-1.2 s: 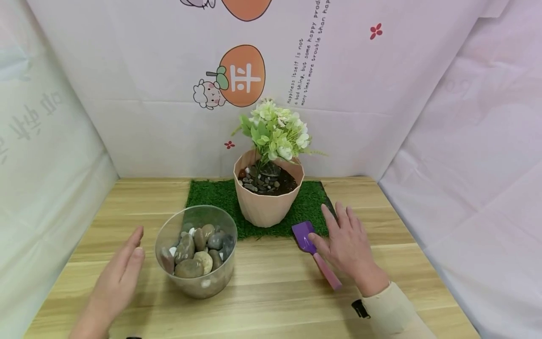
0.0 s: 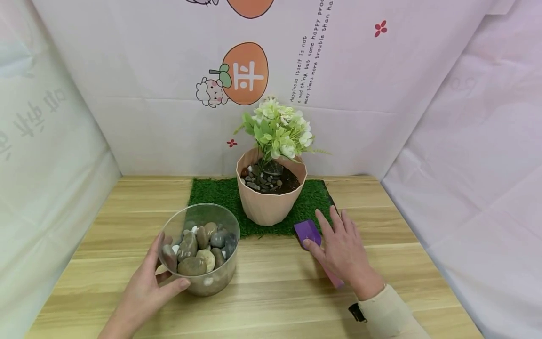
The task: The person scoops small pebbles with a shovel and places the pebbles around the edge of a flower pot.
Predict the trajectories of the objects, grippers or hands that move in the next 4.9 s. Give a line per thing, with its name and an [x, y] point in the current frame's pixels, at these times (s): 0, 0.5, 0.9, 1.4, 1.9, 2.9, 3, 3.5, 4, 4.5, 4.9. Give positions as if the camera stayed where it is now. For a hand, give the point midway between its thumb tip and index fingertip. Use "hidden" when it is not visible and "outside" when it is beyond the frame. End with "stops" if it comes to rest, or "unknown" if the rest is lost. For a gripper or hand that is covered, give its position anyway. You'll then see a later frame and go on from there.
clear plastic container of pebbles: [200, 250] [200, 250] [199, 250] [199, 250] [200, 250] [216, 251] [217, 251] [225, 251] [234, 251] [240, 251] [246, 251]
reddish-brown oval pebble: [169, 257] [169, 257] [169, 254] [169, 254] [170, 253] [185, 253] [187, 252] [195, 253] [204, 252] [211, 251] [218, 251]
left hand: [181, 253] [178, 249] [172, 246] [172, 245] [172, 245] [191, 243] [192, 243] [200, 244] [208, 243] [215, 242] [222, 242]

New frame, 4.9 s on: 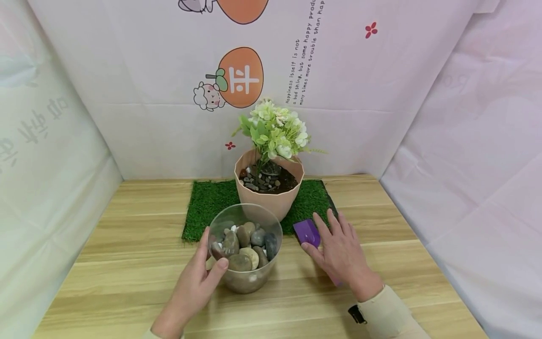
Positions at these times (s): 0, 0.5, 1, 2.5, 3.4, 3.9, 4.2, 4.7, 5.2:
clear plastic container of pebbles: [245, 250] [250, 248] [257, 248] [264, 247] stops
reddish-brown oval pebble: [218, 250] [223, 249] [229, 248] [238, 246] stops
left hand: [221, 241] [227, 241] [234, 240] [242, 237] stops
right hand: [314, 229] [314, 229] [315, 230] [317, 233] [319, 239] [320, 245] [323, 250] [325, 257] [328, 265]

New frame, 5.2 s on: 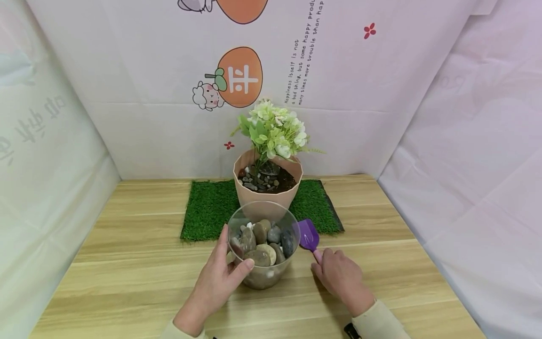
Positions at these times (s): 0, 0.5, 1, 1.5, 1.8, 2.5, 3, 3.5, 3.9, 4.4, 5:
purple shovel with pink handle: [313, 246] [313, 246] [313, 247] [315, 247] [316, 246] [327, 230] [326, 226] [326, 217] [322, 213] [313, 213] [298, 219]
right hand: [326, 265] [328, 265] [328, 263] [329, 263] [332, 261] [344, 253] [346, 248] [346, 239] [344, 234] [336, 230] [320, 230]

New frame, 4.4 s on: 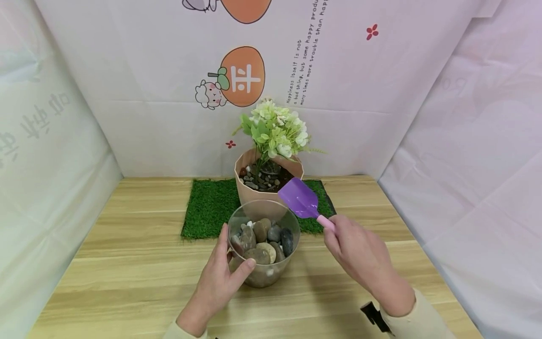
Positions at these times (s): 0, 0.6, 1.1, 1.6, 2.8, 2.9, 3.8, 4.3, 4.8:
purple shovel with pink handle: [313, 212] [298, 218] [287, 224] [279, 230] [267, 237] [268, 237] [261, 241] stops
right hand: [336, 229] [320, 229] [307, 231] [305, 233] [288, 236] [288, 237] [278, 240] [282, 240] [284, 239]

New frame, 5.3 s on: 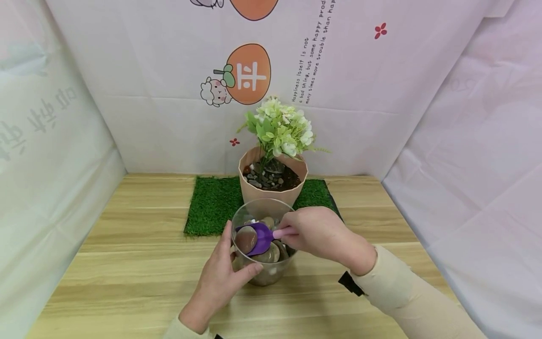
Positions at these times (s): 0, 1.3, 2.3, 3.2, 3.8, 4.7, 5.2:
purple shovel with pink handle: [270, 235] [276, 233] [281, 221] [288, 190] [286, 185] [280, 184] [276, 185]
reddish-brown oval pebble: [246, 239] [247, 232] [251, 217] [263, 182] [264, 176] [259, 179] [258, 180]
right hand: [286, 236] [293, 236] [297, 225] [304, 195] [302, 188] [293, 188] [289, 191]

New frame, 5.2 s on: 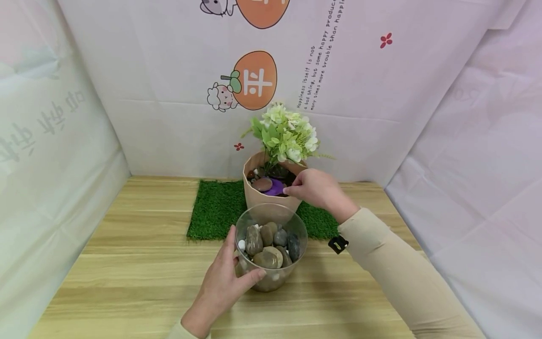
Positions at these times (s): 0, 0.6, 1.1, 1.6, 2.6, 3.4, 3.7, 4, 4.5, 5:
purple shovel with pink handle: [280, 189] [279, 189] [281, 189] [279, 190] [282, 190] [289, 188] [291, 188] [293, 186] [298, 202] [304, 221]
right hand: [294, 196] [293, 195] [298, 195] [295, 193] [301, 190] [310, 190] [309, 192] [310, 192] [316, 208] [322, 222]

